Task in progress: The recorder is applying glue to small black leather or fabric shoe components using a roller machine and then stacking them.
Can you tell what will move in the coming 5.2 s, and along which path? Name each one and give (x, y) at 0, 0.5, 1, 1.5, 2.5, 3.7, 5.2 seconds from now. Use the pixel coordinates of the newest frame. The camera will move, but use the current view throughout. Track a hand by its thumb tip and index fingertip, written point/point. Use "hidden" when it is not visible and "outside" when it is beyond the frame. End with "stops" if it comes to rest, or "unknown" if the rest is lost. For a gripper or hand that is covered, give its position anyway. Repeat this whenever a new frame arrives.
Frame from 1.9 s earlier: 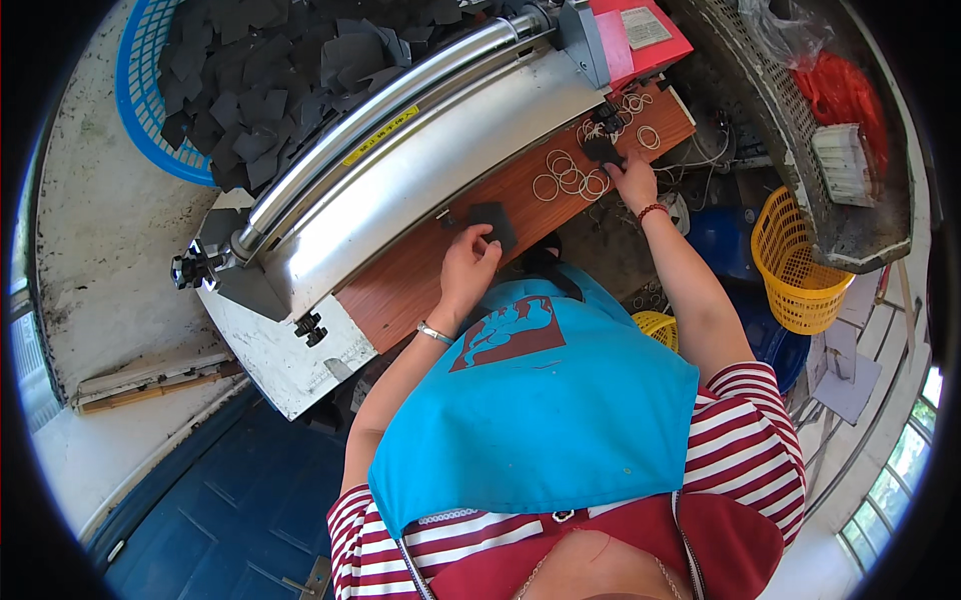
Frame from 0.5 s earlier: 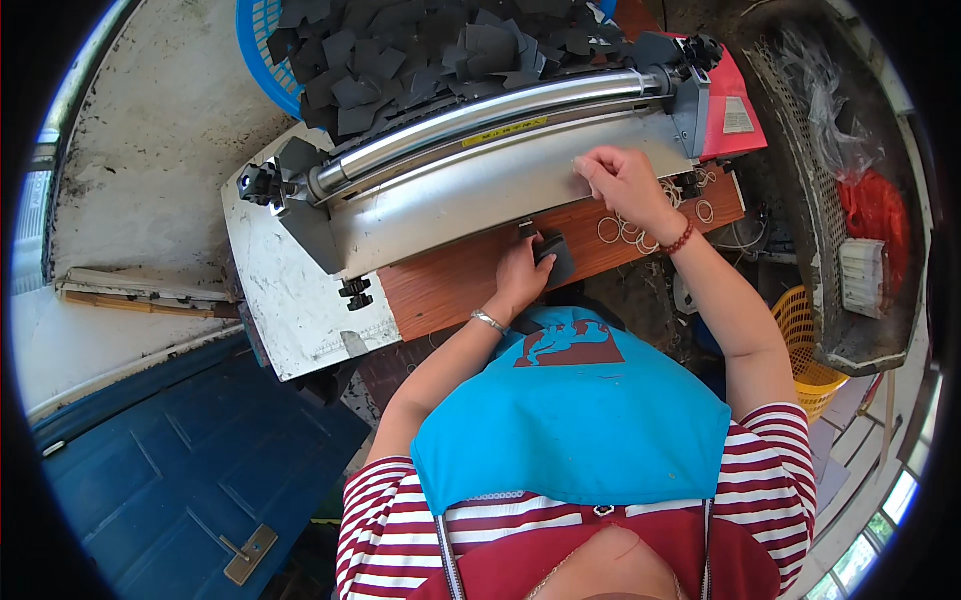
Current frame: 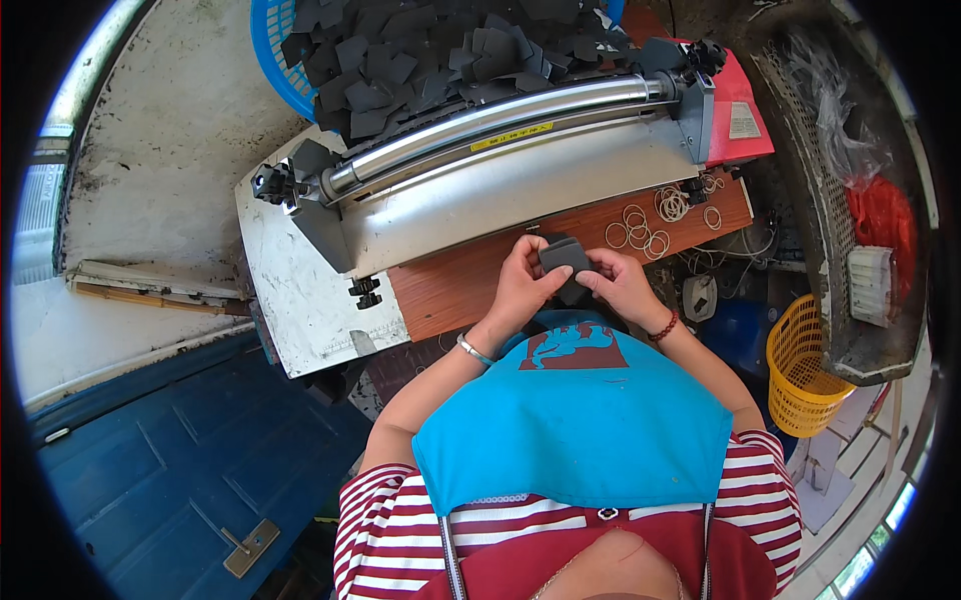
stack of black leather pieces: (563, 258) (563, 227) (566, 213) (541, 198) (475, 206) (476, 191) (468, 191)
left hand: (566, 270)/(551, 256) (570, 236)/(545, 217) (572, 208)/(567, 184) (538, 190)/(549, 187) (469, 201)/(484, 195) (469, 188)/(476, 178) (456, 190)/(466, 177)
right hand: (580, 276)/(577, 262) (577, 244)/(572, 222) (574, 234)/(570, 214) (595, 195)/(578, 194) (555, 185)/(569, 197) (556, 163)/(579, 182) (565, 149)/(582, 166)

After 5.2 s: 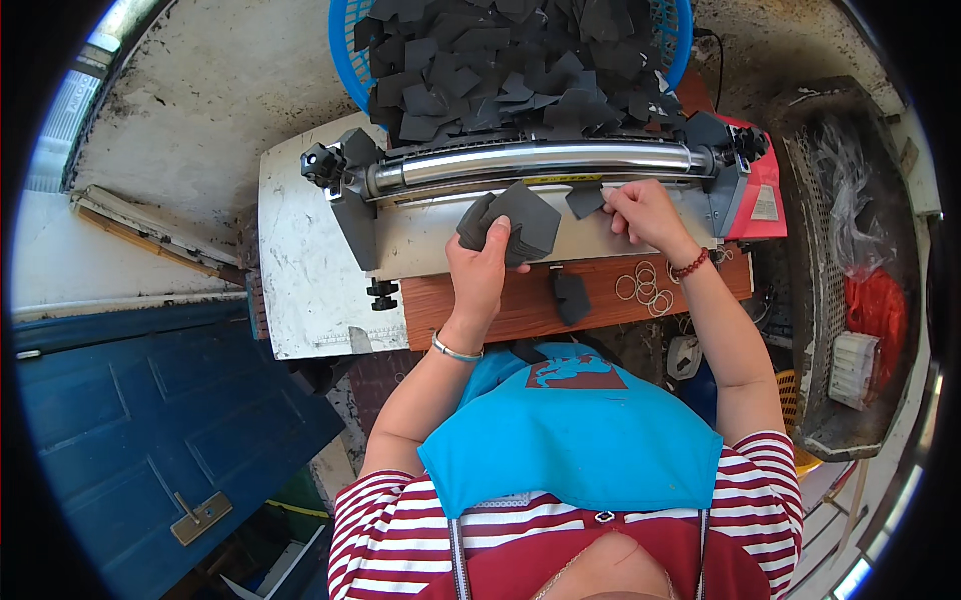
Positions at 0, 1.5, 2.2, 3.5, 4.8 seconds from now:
stack of black leather pieces: (512, 222) (490, 251) stops
heap of black leather pieces: (510, 72) (514, 49) (500, 52) (503, 56) (509, 49)
left hand: (502, 219)/(512, 208) (483, 249)/(484, 236) stops
right hand: (604, 201)/(616, 221) outside (598, 42)/(626, 55) (534, 103)/(554, 86) (534, 107)/(558, 88)

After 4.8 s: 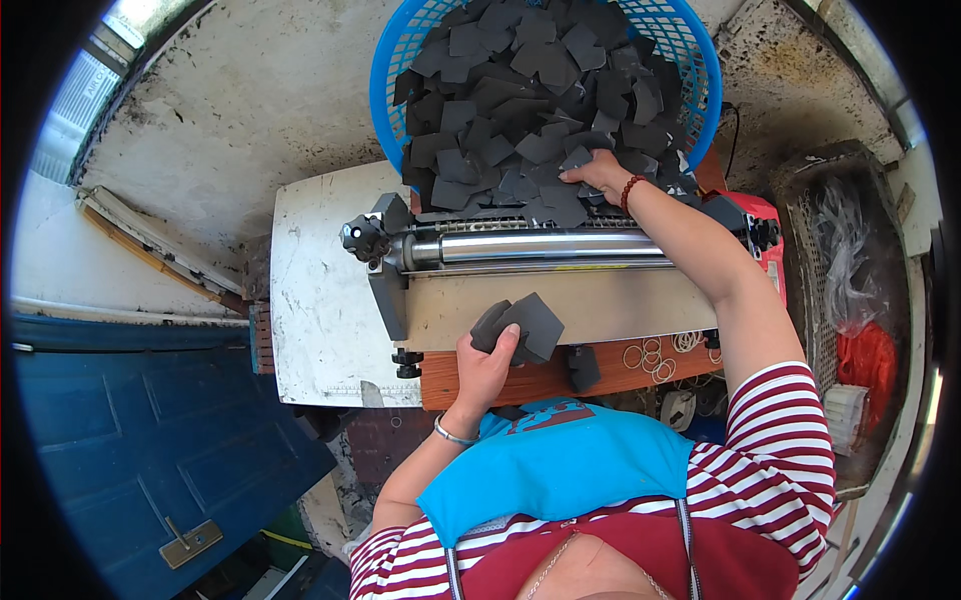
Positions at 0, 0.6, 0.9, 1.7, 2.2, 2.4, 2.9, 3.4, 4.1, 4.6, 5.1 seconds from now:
stack of black leather pieces: (520, 328) (519, 329) (517, 330) (515, 327) (532, 326) (553, 306) (552, 315) (545, 316) (540, 312) (548, 305) (546, 302)
heap of black leather pieces: (541, 117) (548, 108) (541, 107) (544, 102) (555, 160) stops
left hand: (515, 327)/(518, 317) (513, 328)/(514, 313) (510, 328)/(512, 313) (510, 324)/(511, 309) (523, 322)/(532, 313) (544, 304)/(553, 290) (548, 313)/(557, 301) (535, 309)/(546, 302) (534, 307)/(540, 288) (536, 303)/(545, 281) (539, 300)/(545, 277)
right hand: (559, 177)/(581, 157) (629, 63)/(640, 45) (628, 51)/(644, 45) (649, 70)/(639, 57) (647, 109)/(636, 101) (610, 283)/(609, 271) (596, 314)/(595, 316) (607, 290)/(618, 307) (609, 294)/(615, 310) (591, 303)/(596, 319) (591, 290)/(600, 309)

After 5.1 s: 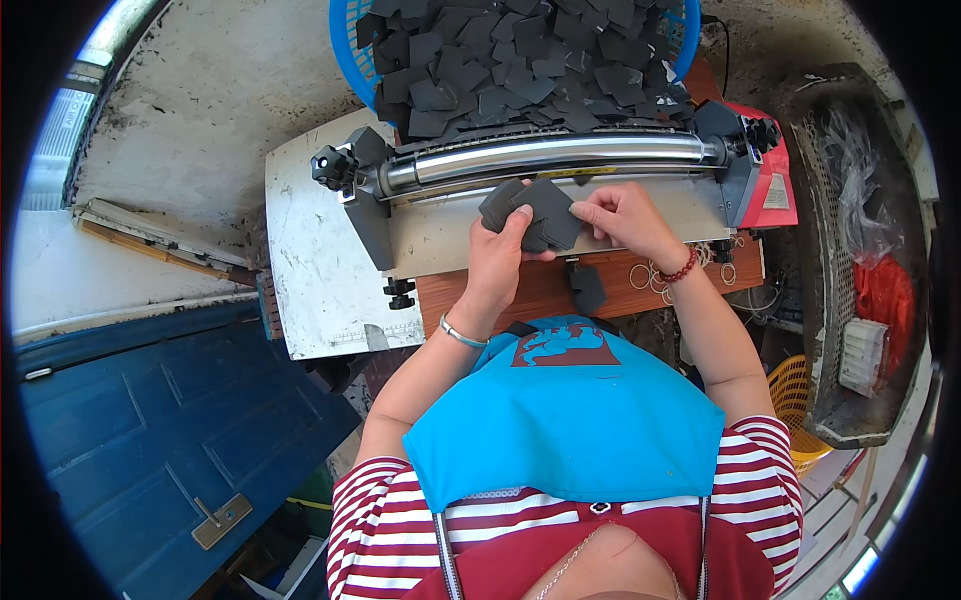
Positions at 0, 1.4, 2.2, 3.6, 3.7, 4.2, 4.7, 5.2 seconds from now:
stack of black leather pieces: (533, 214) (539, 211) (556, 217) (552, 208) (554, 209) (547, 206) (546, 208) (554, 215)
left hand: (523, 211)/(529, 189) (534, 207)/(539, 189) (548, 202)/(568, 209) (524, 204)/(542, 215) (529, 204)/(544, 216) (529, 202)/(541, 213) (523, 202)/(539, 221) (529, 208)/(544, 224)
right hand: (581, 199)/(593, 220) (591, 203)/(602, 225) (578, 220)/(570, 231) (595, 207)/(604, 232) (602, 207)/(611, 231) (609, 201)/(623, 225) (615, 191)/(631, 215) (587, 214)/(593, 231)

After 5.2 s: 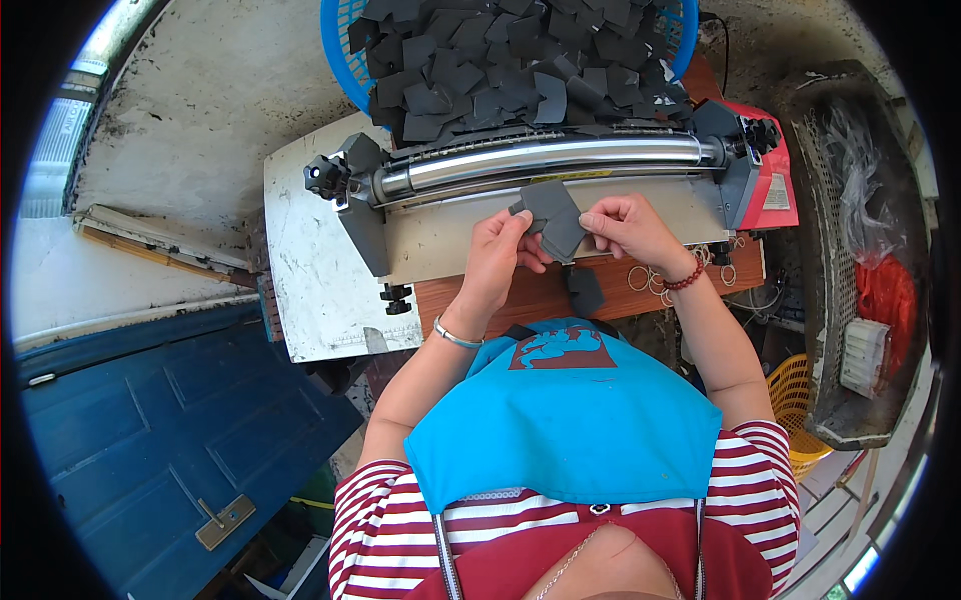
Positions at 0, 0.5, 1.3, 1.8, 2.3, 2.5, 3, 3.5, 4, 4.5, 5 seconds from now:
black leather piece: hidden hidden hidden hidden (595, 211) (596, 187) hidden hidden hidden hidden hidden
left hand: (524, 213)/(540, 229) (519, 210)/(537, 222) (532, 210)/(541, 224) (516, 211)/(522, 221) (514, 205)/(529, 219) (527, 206)/(540, 221) (527, 215)/(538, 235) (537, 213)/(551, 224) (565, 298)/(574, 300) (566, 308)/(561, 300) (567, 303)/(563, 304)
right hand: (582, 218)/(589, 235) (591, 211)/(596, 230) (591, 216)/(599, 234) (610, 209)/(620, 226) (607, 208)/(621, 231) (594, 202)/(607, 222) (602, 209)/(610, 228) (593, 210)/(604, 235) (606, 238)/(615, 259) (584, 307)/(599, 295) (582, 306)/(596, 298)

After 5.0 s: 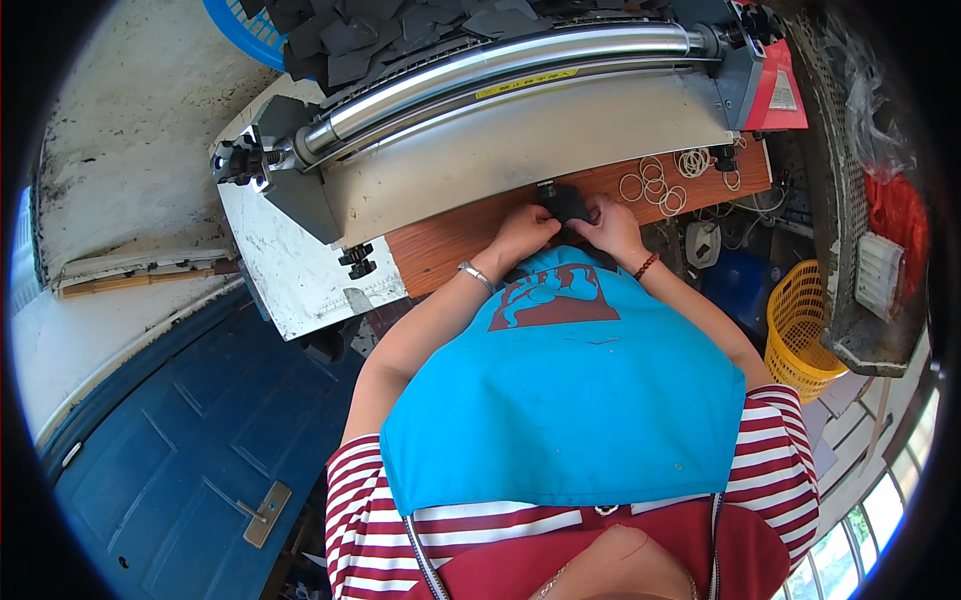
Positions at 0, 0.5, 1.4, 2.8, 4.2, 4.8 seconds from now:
stack of black leather pieces: (566, 206) (585, 221) (591, 175) (554, 152) (489, 136) (479, 141)
left hand: (555, 223)/(551, 225) (579, 230)/(581, 219) (584, 190)/(558, 187) (557, 136)/(574, 135) (490, 131)/(494, 118) (487, 126)/(495, 118)
right hand: (571, 225)/(586, 213) (597, 243)/(596, 221) (599, 196)/(592, 170) (614, 145)/(593, 168) (604, 127)/(624, 167) (578, 131)/(596, 157)

